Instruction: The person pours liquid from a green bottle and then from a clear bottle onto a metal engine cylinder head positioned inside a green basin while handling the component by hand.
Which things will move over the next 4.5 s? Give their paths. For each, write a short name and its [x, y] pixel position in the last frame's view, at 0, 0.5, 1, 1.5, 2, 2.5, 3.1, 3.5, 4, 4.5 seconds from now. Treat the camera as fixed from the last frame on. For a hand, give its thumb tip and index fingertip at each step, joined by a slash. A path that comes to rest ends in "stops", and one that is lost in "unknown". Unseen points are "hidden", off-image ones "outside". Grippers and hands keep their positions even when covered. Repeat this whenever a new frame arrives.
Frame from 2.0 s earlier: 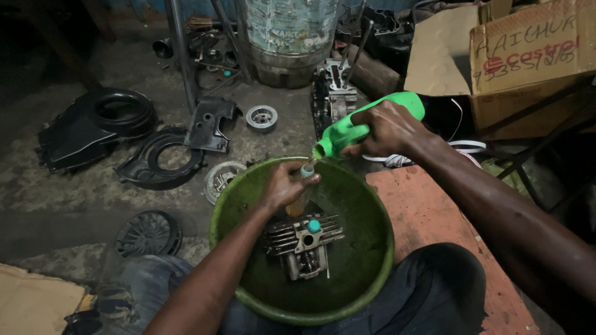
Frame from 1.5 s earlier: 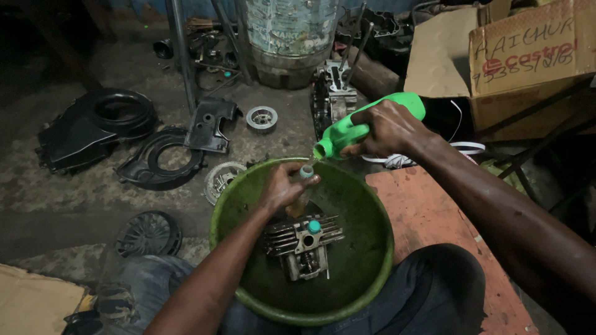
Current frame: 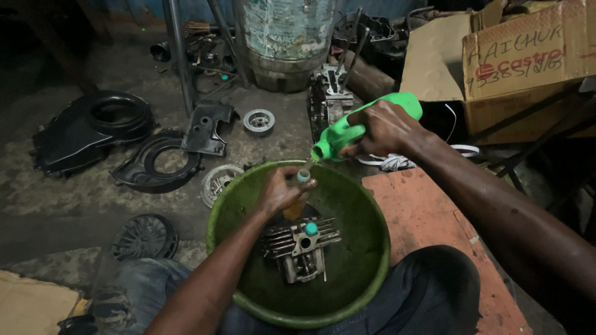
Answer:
right hand: [344, 159]/[349, 127] [344, 158]/[348, 130] [345, 157]/[348, 128] [344, 161]/[348, 129] [342, 162]/[346, 133] [340, 164]/[344, 136] [340, 166]/[341, 139] stops

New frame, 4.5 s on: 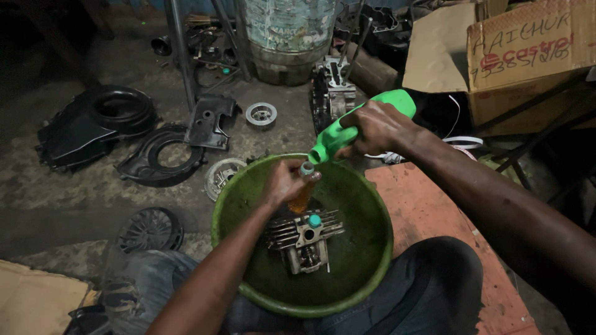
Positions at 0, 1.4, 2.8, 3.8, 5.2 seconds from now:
green plastic oil jug: [362, 124] [301, 103] [297, 117] stops
clear plastic bottle: [301, 191] [282, 187] [292, 169] stops
left hand: [318, 178]/[305, 167] [296, 175]/[288, 163] [308, 156]/[299, 142] stops
right hand: [340, 160]/[342, 132] [311, 63]/[308, 77] [293, 79]/[293, 74] [282, 88]/[304, 79] [302, 98]/[312, 93]

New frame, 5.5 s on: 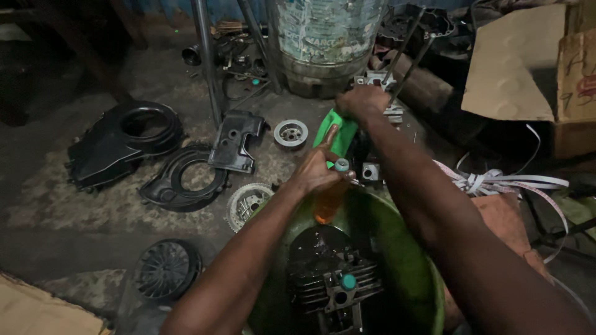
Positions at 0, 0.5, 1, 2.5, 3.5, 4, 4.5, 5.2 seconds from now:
clear plastic bottle: [330, 195] [328, 193] [328, 193] [327, 195] [314, 226] [317, 232] [315, 231] [313, 232]
black jug cap: [350, 98] [351, 98] [353, 98] hidden [373, 100] stops
left hand: [350, 176]/[339, 164] [349, 175]/[342, 166] [350, 175]/[338, 165] [347, 177]/[339, 142] [331, 209]/[327, 206] [331, 222]/[326, 205] [329, 218]/[324, 206] [328, 223]/[321, 204]
right hand: [340, 98]/[357, 99] [346, 106]/[359, 91] [345, 108]/[362, 95] [352, 96]/[366, 97] [370, 237]/[365, 230] [360, 240]/[357, 235] [359, 245]/[352, 237] [362, 221]/[352, 218]

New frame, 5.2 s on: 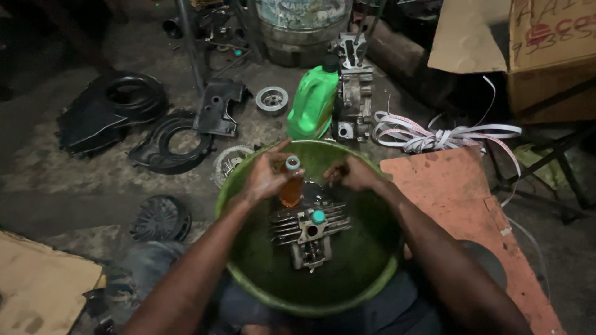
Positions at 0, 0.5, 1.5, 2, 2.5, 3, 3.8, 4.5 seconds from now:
clear plastic bottle: [291, 185] [290, 185] [303, 185] [304, 185] [305, 184] [307, 186] [357, 159] [376, 147]
small teal bottle cap: [319, 216] [319, 216] [312, 167] [311, 163] [311, 165] [330, 155] [360, 139] [382, 132]
finned metal cylinder head: [311, 235] [311, 235] [311, 235] [311, 235] [311, 235] [311, 235] [311, 235] [316, 217]
left hand: [303, 176]/[297, 161] [300, 174]/[296, 162] [314, 178]/[307, 171] [312, 181]/[308, 163] [313, 186]/[304, 160] [314, 179]/[306, 158] [332, 223]/[328, 184] [314, 218]/[307, 201]
right hand: [336, 179]/[328, 177] [354, 177]/[339, 175] [320, 173]/[310, 161] [312, 169]/[324, 166] [303, 162]/[328, 174] [309, 150]/[325, 163] [368, 137]/[355, 145] [393, 131]/[372, 133]

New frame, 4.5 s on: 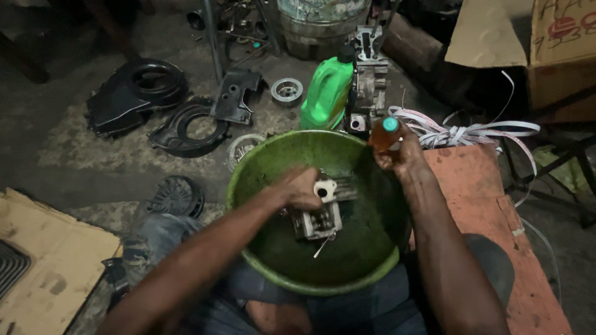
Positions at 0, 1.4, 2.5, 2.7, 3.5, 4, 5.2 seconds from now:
clear plastic bottle: [384, 140] [402, 128] [394, 130] [388, 131] [350, 142] [339, 144] [333, 150]
small teal bottle cap: [390, 124] [352, 149] [338, 157] [336, 161] [335, 107] [358, 111] [349, 117]
left hand: [317, 206]/[311, 190] [317, 182]/[322, 166] [330, 136]/[342, 154] [335, 136]/[343, 160] [343, 117]/[346, 100] [353, 144]/[354, 104] [357, 152]/[360, 119]
right hand: [402, 123]/[380, 125] [400, 122]/[399, 121] [393, 133]/[397, 115] [393, 133]/[394, 111] [367, 132]/[350, 155] [347, 113]/[360, 110] [361, 124]/[339, 112]

